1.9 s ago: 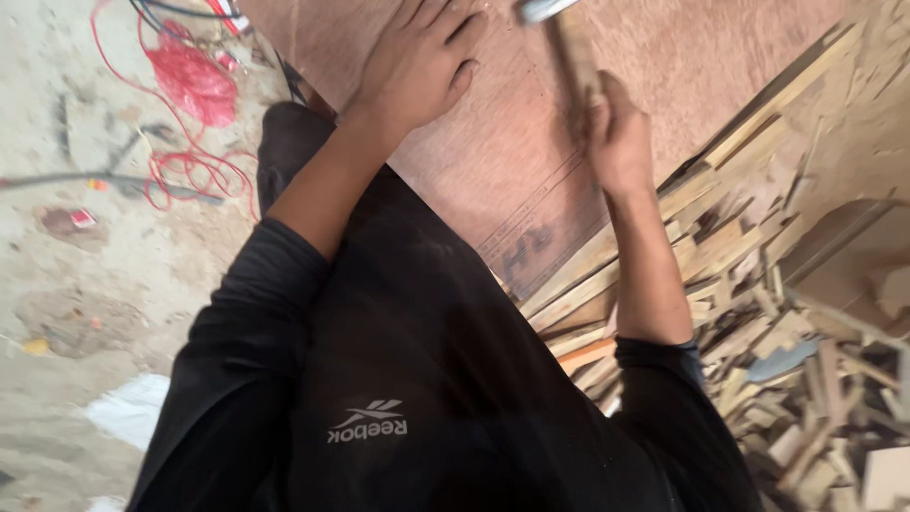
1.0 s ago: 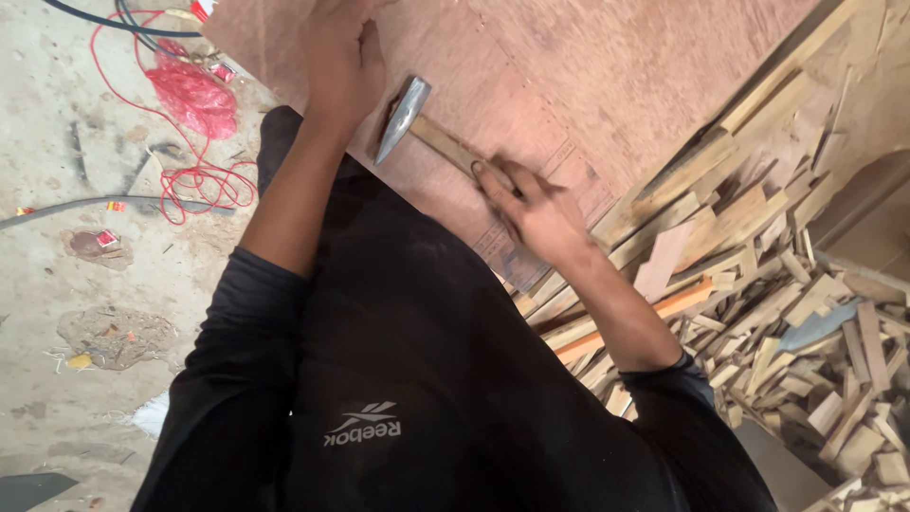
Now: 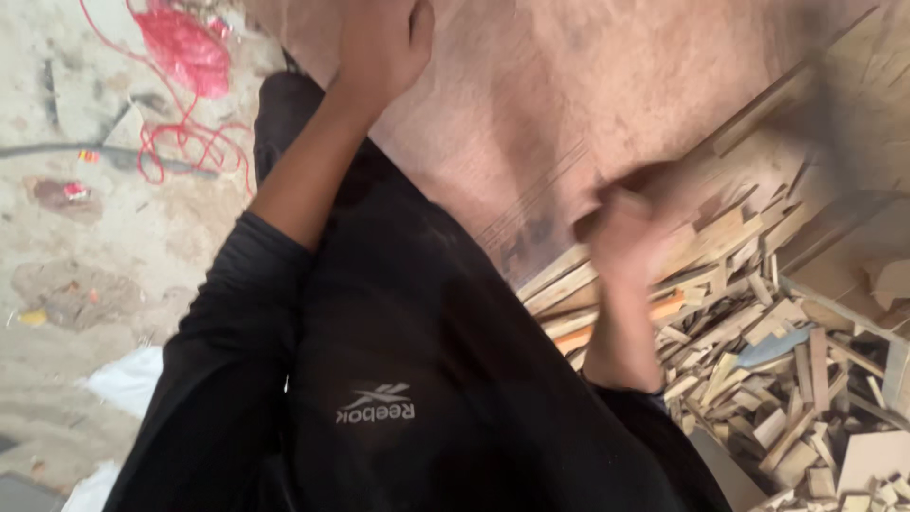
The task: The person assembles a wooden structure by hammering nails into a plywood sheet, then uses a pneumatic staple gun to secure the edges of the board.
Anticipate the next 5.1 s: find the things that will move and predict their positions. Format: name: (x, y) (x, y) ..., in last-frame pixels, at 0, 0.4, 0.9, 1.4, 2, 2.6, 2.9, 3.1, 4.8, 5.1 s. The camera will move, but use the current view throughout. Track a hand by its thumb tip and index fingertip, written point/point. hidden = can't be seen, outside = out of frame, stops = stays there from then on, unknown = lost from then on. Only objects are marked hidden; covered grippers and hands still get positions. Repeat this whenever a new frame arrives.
hammer with wooden handle: (718, 174) (719, 102) (523, 173) (527, 206) (592, 137) (615, 132) (596, 132) (582, 133) (605, 152) (584, 143)
right hand: (622, 187)/(628, 167) (602, 174)/(621, 145) (514, 232)/(534, 201) (526, 252)/(543, 231) (606, 166)/(597, 159) (608, 163)/(629, 144) (601, 165)/(624, 141) (599, 165)/(625, 141) (604, 192)/(624, 169) (581, 167)/(612, 142)

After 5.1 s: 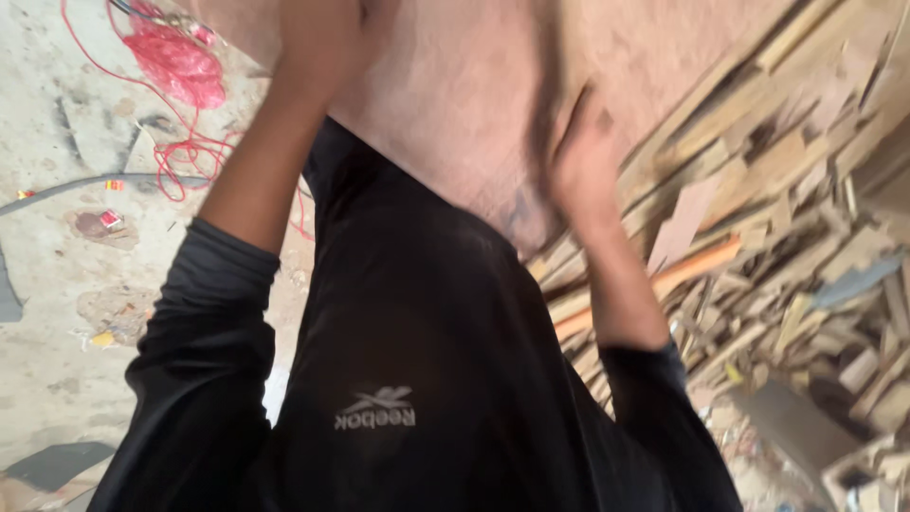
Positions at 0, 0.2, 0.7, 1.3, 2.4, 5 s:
hammer with wooden handle: (572, 60) (681, 49) (477, 137) (629, 84) (620, 47) (611, 111)
left hand: outside/(363, 17) outside/(360, 9) outside unknown
right hand: (571, 91)/(607, 52) (667, 84)/(670, 67) (491, 198)/(514, 164) (624, 124)/(617, 118) (618, 90)/(621, 87) (582, 164)/(592, 143)

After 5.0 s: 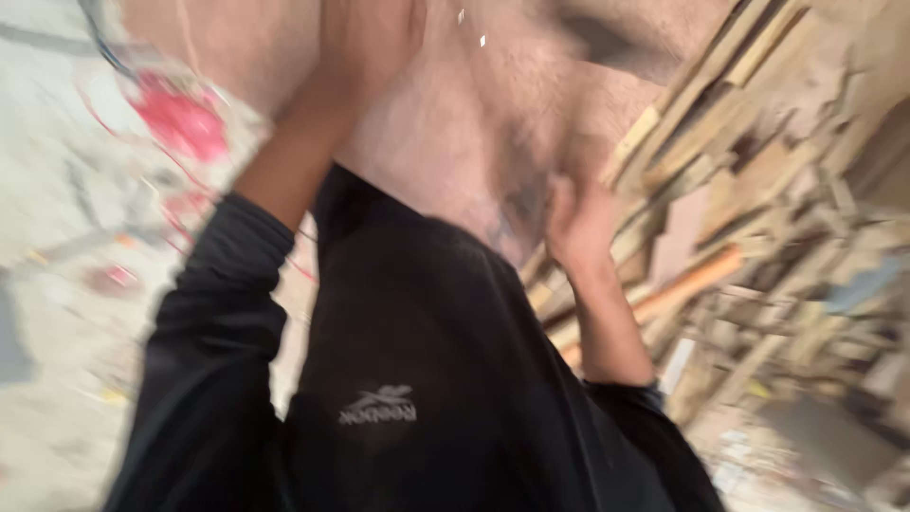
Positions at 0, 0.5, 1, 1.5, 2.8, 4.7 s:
hammer with wooden handle: (574, 121) (554, 122) (496, 188) (576, 109) (605, 103) (623, 112)
left hand: (425, 4)/(406, 8) (413, 9)/outside (467, 97)/(482, 59) (463, 69)/(467, 32) (458, 69)/(457, 39) unknown
right hand: (556, 172)/(562, 152) (540, 176)/(550, 154) (510, 228)/(527, 209) (591, 143)/(591, 123) (605, 146)/(623, 113) (616, 163)/(620, 135)

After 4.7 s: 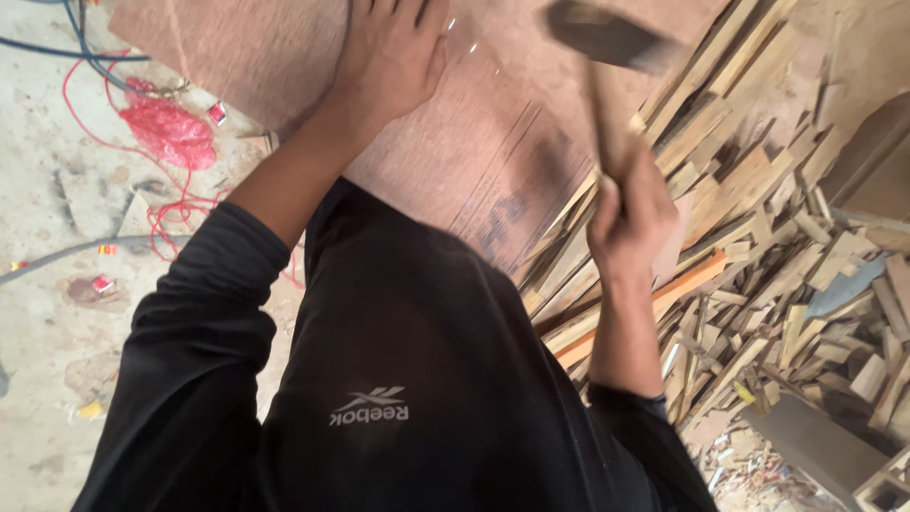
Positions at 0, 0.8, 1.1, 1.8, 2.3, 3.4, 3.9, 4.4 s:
hammer with wooden handle: (609, 121) (538, 146) (489, 203) (560, 253) (522, 395) (646, 359) (708, 380) (797, 237)
right hand: (603, 171)/(607, 143) (528, 196)/(561, 160) (489, 247)/(515, 213) (521, 287)/(559, 271) (487, 408)/(515, 402) (636, 387)/(644, 378) (698, 409)/(713, 387) (811, 283)/(801, 254)

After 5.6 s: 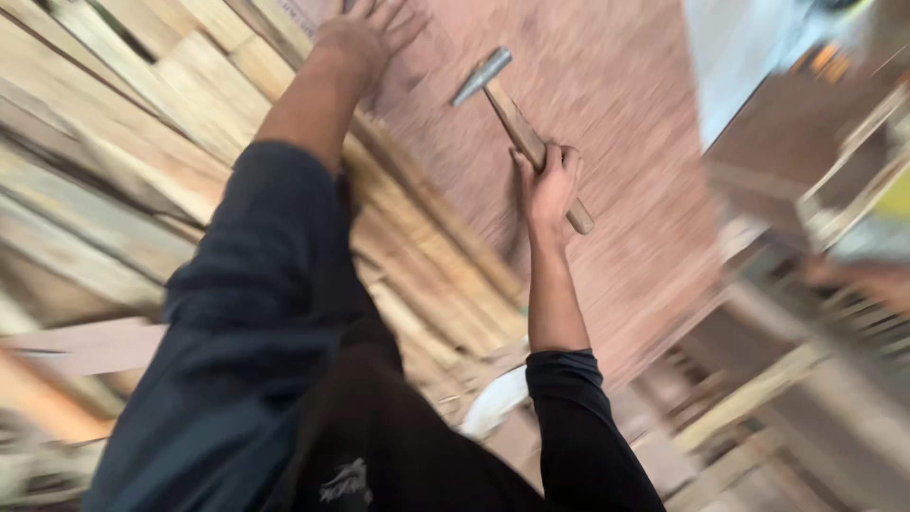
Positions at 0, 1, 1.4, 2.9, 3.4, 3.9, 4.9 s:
hammer with wooden handle: (518, 131) (562, 72) (554, 57) (560, 15) (544, 28) (540, 54) (539, 54)
right hand: (520, 163)/(548, 149) (556, 90)/(579, 61) (547, 79)/(569, 49) (563, 26)/(547, 10) (559, 45)/(552, 15) (563, 57)/(553, 27) (555, 73)/(548, 33)

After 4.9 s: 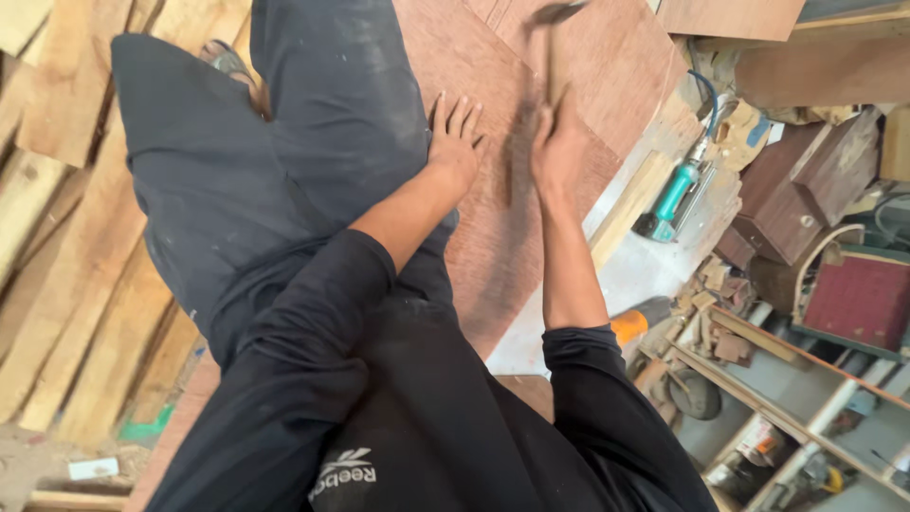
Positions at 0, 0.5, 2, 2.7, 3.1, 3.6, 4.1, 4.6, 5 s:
hammer with wooden handle: (556, 82) (551, 89) (562, 68) (518, 112) (577, 88) (533, 95) (503, 120) (507, 115) (508, 53)
left hand: (480, 151)/(488, 127) (475, 159)/(482, 133) (474, 155)/(482, 128) (476, 153)/(482, 125) (467, 156)/(478, 126) (461, 168)/(474, 136) outside outside outside
right hand: (547, 108)/(573, 81) (538, 113)/(560, 89) (547, 100)/(567, 73) (515, 129)/(533, 99) (551, 111)/(577, 86) (537, 126)/(562, 97) (498, 128)/(512, 109) (503, 121)/(516, 98) (517, 85)/(536, 50)

